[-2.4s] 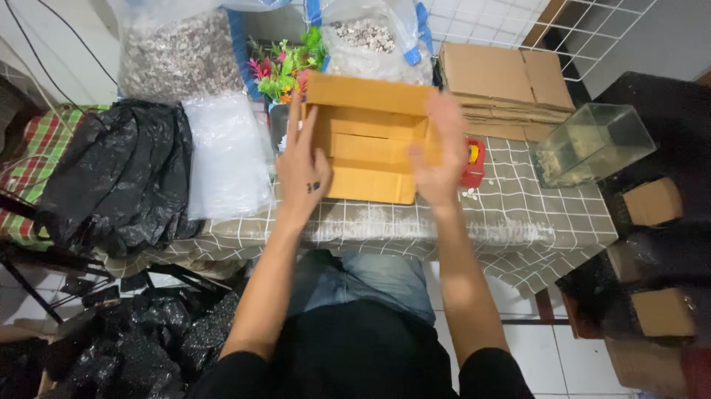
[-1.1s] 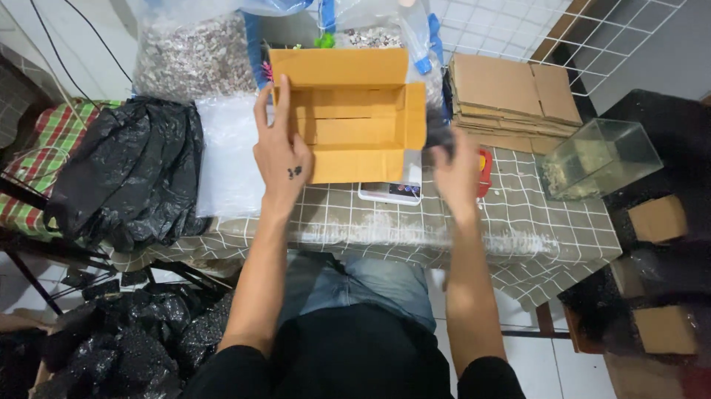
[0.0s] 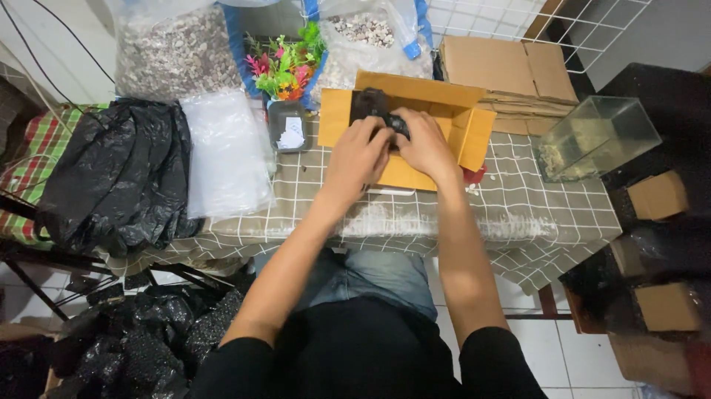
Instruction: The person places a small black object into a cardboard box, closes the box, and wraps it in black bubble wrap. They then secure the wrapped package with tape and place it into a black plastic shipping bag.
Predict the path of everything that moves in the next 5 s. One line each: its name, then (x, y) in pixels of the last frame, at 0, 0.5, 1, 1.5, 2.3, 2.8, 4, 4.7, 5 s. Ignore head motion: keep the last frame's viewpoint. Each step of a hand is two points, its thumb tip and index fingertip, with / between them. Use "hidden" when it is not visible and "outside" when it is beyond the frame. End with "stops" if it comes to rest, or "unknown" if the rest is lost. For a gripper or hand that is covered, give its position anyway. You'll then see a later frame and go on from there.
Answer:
yellow cardboard box: (409, 130) (408, 135) (407, 125) (413, 109) stops
small black wrapped packet: (380, 113) (401, 129) stops
small white paper label: hidden hidden hidden hidden (286, 121) (293, 139) (288, 125) (291, 125) (337, 138)
left hand: (386, 148)/(390, 136) (388, 143)/(382, 121) (379, 136)/(383, 95) (345, 105)/(357, 96) (277, 126)/(269, 102) (270, 117)/(272, 113) (278, 114)/(278, 105) (280, 112)/(278, 98) (329, 131)/(331, 116)
right hand: (398, 136)/(392, 119) (401, 141)/(401, 115) (402, 126)/(403, 103) (377, 126)/(371, 114) (297, 140)/(290, 135) (294, 135)/(292, 127) (299, 115)/(296, 115) (302, 118)/(289, 121) (339, 147)/(336, 146)

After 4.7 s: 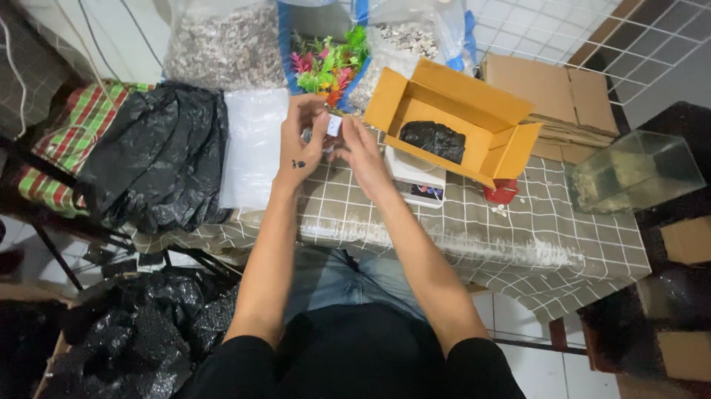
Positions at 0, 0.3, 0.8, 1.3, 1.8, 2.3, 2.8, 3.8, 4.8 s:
yellow cardboard box: (453, 124) (453, 124) (452, 123) (442, 125) (447, 129) (446, 132) (440, 131) (437, 137) (432, 121)
small white paper label: (334, 125) (383, 144) (475, 140) (447, 142) (440, 139) (431, 148) (431, 148) hidden hidden
left hand: (324, 111)/(324, 98) (373, 136)/(377, 122) (435, 148)/(435, 139) (432, 144)/(441, 130) (428, 138)/(433, 127) (399, 126)/(387, 83) (420, 193)/(414, 140) (416, 143)/(408, 121) (449, 169)/(479, 130)
right hand: (344, 120)/(329, 121) (381, 153)/(376, 151) (475, 141)/(477, 143) (449, 145)/(448, 144) (524, 142)/(522, 133) (548, 148)/(524, 126) (481, 141)/(504, 121) (488, 161)/(506, 116) (530, 150)/(523, 146)

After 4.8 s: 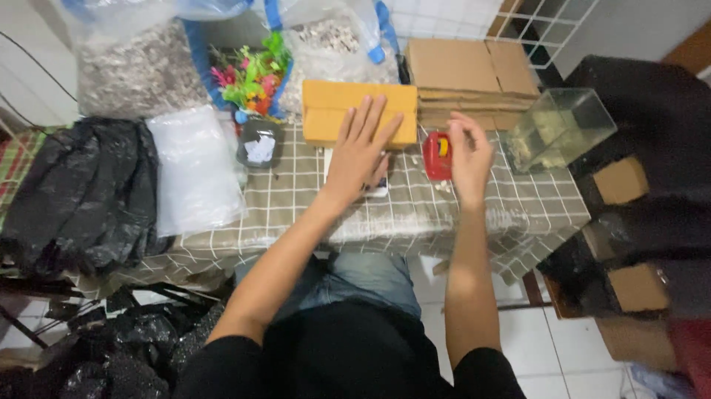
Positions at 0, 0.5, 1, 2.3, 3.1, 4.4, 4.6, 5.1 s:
strip of clear tape: hidden hidden hidden (466, 163) (394, 156) (394, 153) (410, 152) (419, 148)
left hand: (385, 157)/(402, 115) (446, 180)/(466, 137) (442, 179)/(466, 138) (436, 179)/(468, 145) (380, 153)/(374, 110) (381, 159)/(362, 103) (363, 142)/(366, 122) (352, 94)/(360, 77)
right hand: (454, 125)/(447, 123) (456, 152)/(453, 157) (450, 156)/(448, 163) (471, 165)/(465, 167) (407, 155)/(410, 135) (405, 152)/(405, 156) (428, 148)/(426, 147) (406, 137)/(432, 129)

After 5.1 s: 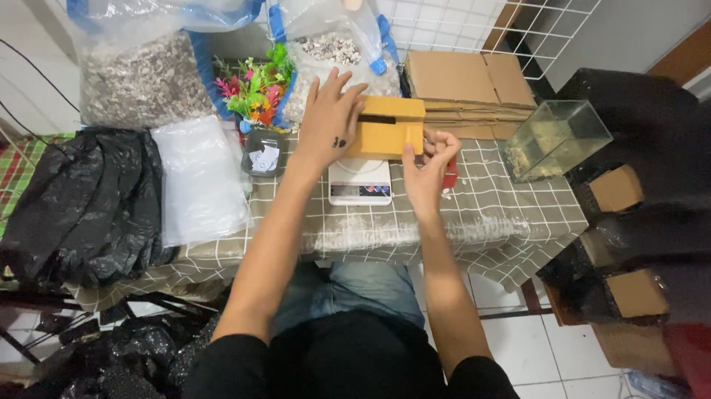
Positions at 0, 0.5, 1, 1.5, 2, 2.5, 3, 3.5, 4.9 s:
strip of clear tape: (422, 156) (402, 144) (373, 135) (367, 138) (374, 133) (370, 133) hidden hidden hidden
left hand: (358, 104)/(365, 88) (355, 123)/(360, 102) (352, 123)/(361, 105) (363, 142)/(362, 106) (361, 142)/(363, 106) (361, 139)/(364, 105) (270, 146)/(277, 125) outside (83, 394)/(32, 398)
right hand: (410, 146)/(435, 137) (400, 142)/(404, 146) (367, 137)/(370, 141) (363, 139)/(373, 140) (375, 128)/(380, 127) (369, 130)/(380, 117) (288, 146)/(281, 137) (56, 311)/(39, 315) (5, 356)/(12, 356)

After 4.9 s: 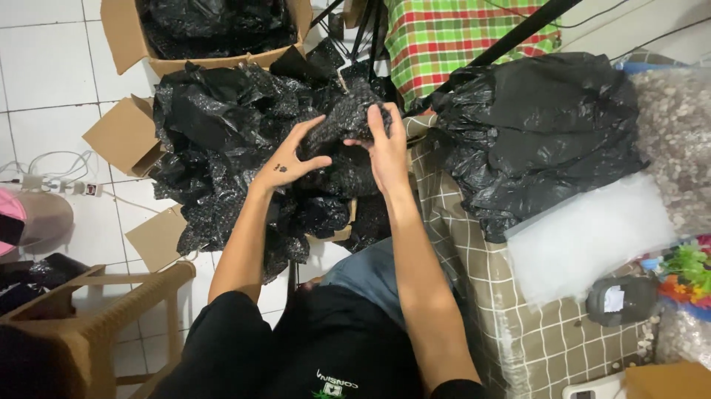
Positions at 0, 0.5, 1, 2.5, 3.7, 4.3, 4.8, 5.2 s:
black bubble wrap sheet with smooth backing: (342, 120) (338, 99) (156, 124) (197, 112) hidden hidden hidden hidden
large black bubble wrap sheet: (350, 175) (332, 168) (349, 137) (365, 131) (276, 116) (426, 118) (449, 159) (386, 122)
left hand: (332, 163)/(324, 118) (291, 105)/(299, 95) (259, 104)/(259, 86) (258, 143)/(218, 101) (180, 38)/(173, 9) (376, 86)/(288, 9) (316, 15)/(321, 13) (270, 78)/(271, 71)
right hand: (373, 107)/(371, 107) (334, 148)/(341, 136) (390, 132)/(394, 127) (355, 165)/(384, 137) (381, 141)/(391, 110) (512, 158)/(511, 143) (598, 209)/(617, 185) (501, 174)/(516, 140)

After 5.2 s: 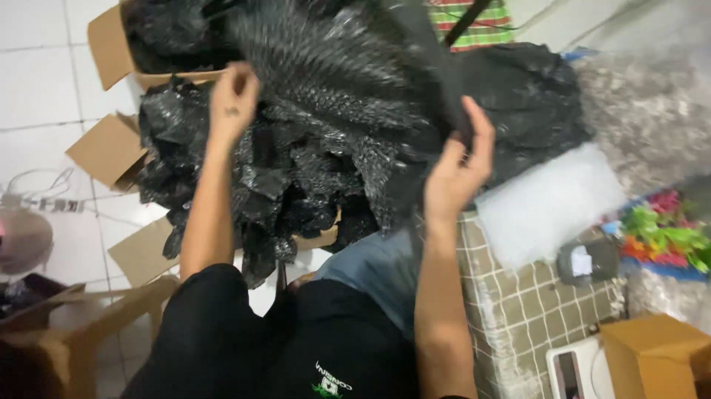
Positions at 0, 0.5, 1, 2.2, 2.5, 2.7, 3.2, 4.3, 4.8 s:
large black bubble wrap sheet: (355, 94) (308, 110) hidden hidden hidden hidden hidden hidden hidden
black bubble wrap piece: hidden (250, 152) (223, 34) (427, 142) (496, 193) (523, 274) (610, 367) outside outside
left hand: (253, 77)/(254, 71) (229, 141)/(225, 140) (251, 118)/(250, 114) (377, 103)/(382, 105) (339, 53)/outside (623, 197)/(685, 132) outside/(710, 336) outside outside
right hand: (458, 136)/(467, 103) (316, 159)/(332, 124) (333, 99)/(330, 79) (477, 212)/(626, 148) (601, 229)/outside (594, 256)/outside outside/(695, 359) outside outside

